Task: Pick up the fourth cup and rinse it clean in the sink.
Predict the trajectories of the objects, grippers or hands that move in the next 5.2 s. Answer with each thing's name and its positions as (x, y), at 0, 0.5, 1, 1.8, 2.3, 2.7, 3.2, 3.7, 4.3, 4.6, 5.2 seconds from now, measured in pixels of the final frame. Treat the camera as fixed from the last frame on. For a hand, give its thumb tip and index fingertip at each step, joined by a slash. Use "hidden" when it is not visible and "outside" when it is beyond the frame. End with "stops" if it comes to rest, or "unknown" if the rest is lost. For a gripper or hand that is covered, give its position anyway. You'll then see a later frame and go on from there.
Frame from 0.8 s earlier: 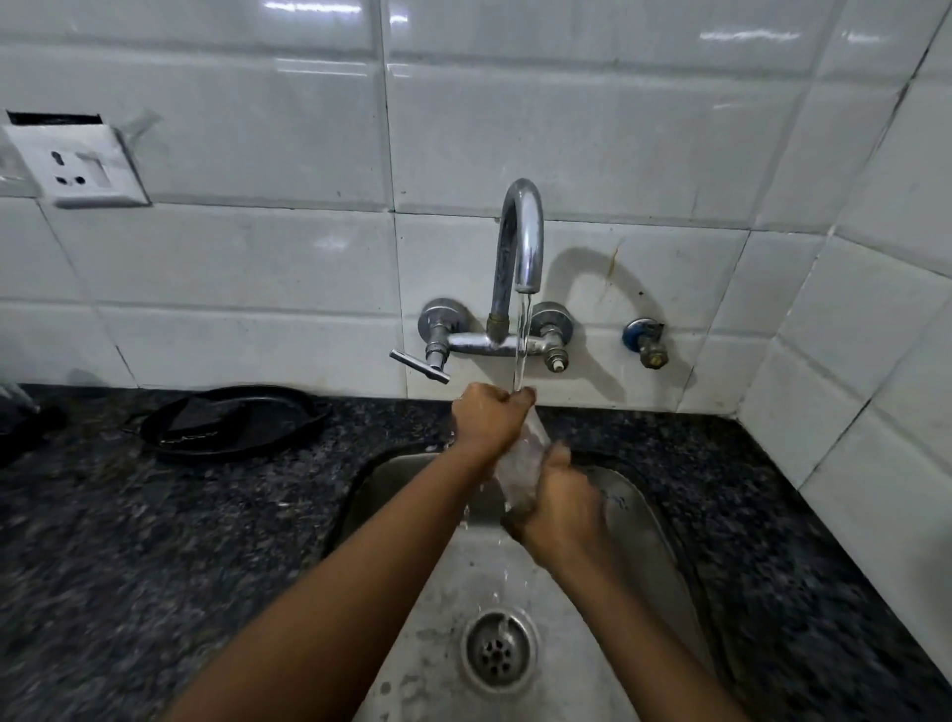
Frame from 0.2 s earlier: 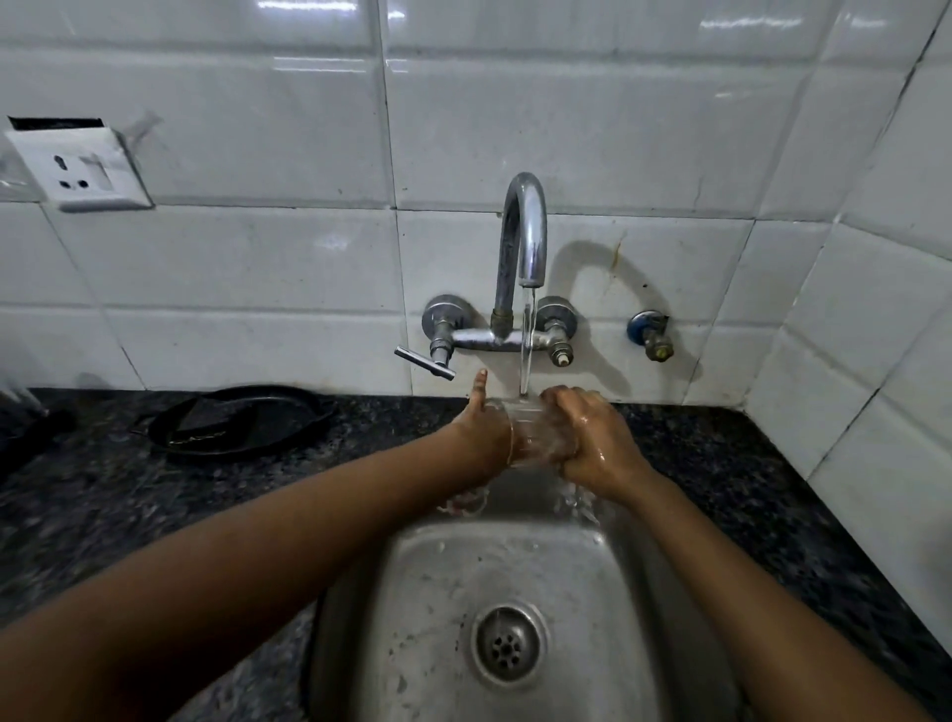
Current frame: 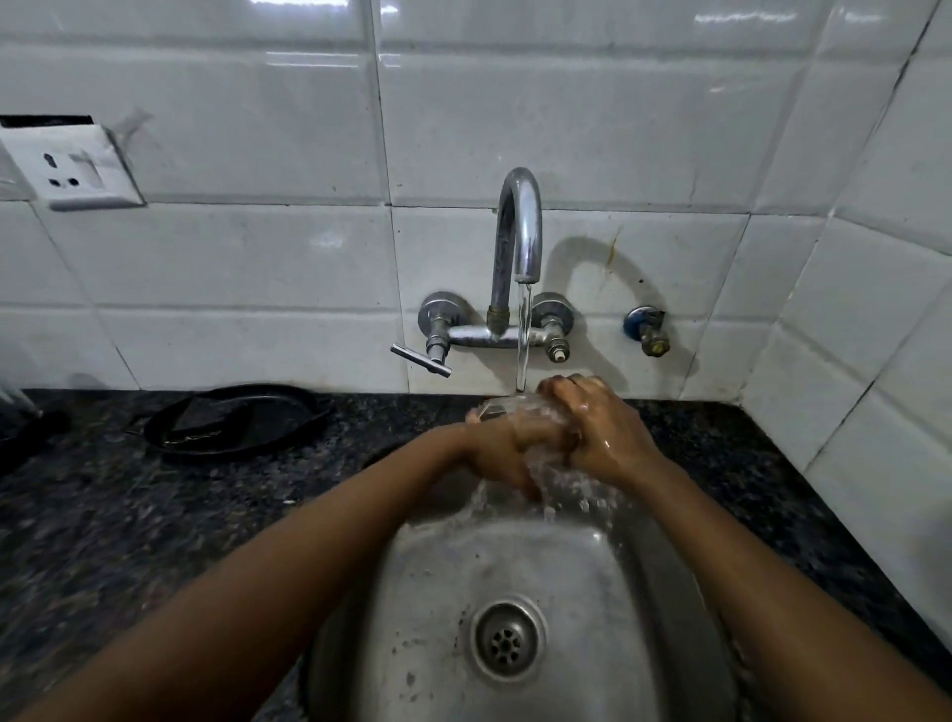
clear ribbed drinking glass: (524, 424) (541, 412) (534, 406) (527, 421) (518, 425) (521, 439) (521, 423) (495, 434) (526, 421) (544, 448) (532, 428)
left hand: (540, 497)/(576, 444) (538, 404)/(559, 397) (559, 431)/(562, 433) (533, 341)/(523, 391) (531, 339)/(512, 379) (481, 322)/(508, 342) (486, 374)/(526, 402) (470, 380)/(477, 398) (531, 360)/(511, 371) (548, 381)/(557, 385) (507, 383)/(526, 366)
right hand: (545, 446)/(540, 378) (582, 425)/(564, 367) (542, 448)/(544, 389) (498, 459)/(545, 379) (483, 467)/(523, 391) (492, 481)/(506, 427) (541, 449)/(529, 377) (510, 395)/(508, 438) (517, 465)/(550, 414) (535, 493)/(519, 489) (501, 473)/(521, 411)

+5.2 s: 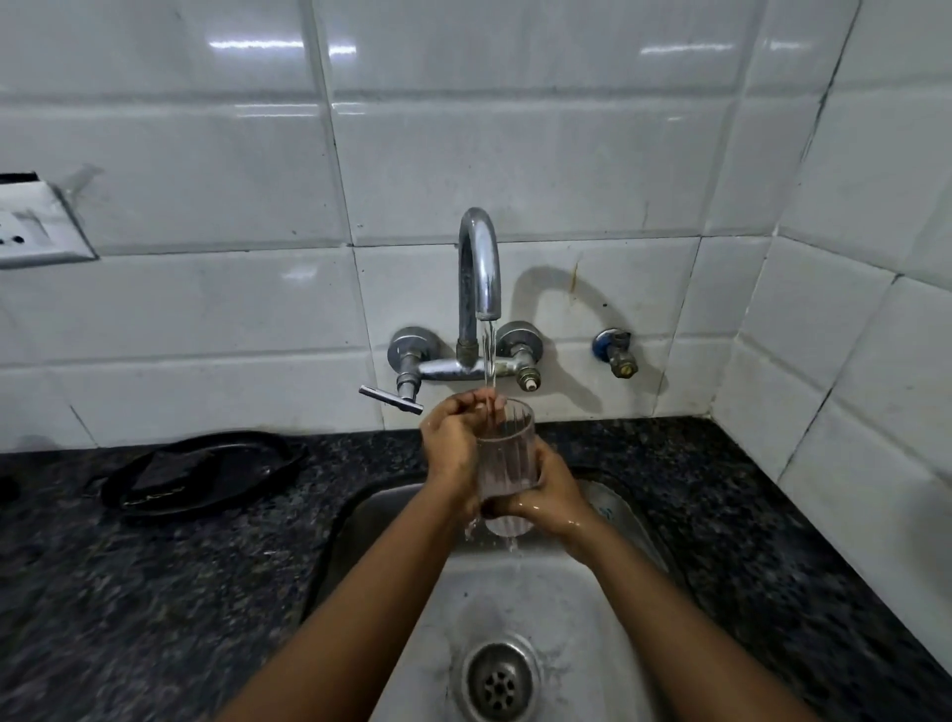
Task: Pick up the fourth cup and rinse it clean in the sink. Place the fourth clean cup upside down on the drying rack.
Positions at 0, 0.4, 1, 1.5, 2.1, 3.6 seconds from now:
clear ribbed drinking glass: (506, 462) (461, 485) (482, 481) (505, 490) (228, 490) outside
left hand: (477, 418)/(495, 399) (411, 428)/(432, 435) (418, 403)/(381, 391) (436, 507)/(458, 508) (250, 615)/(241, 654) outside
right hand: (477, 511)/(495, 444) (491, 495)/(466, 439) (489, 425)/(515, 426) (530, 427)/(540, 442) (237, 517)/(186, 416) outside

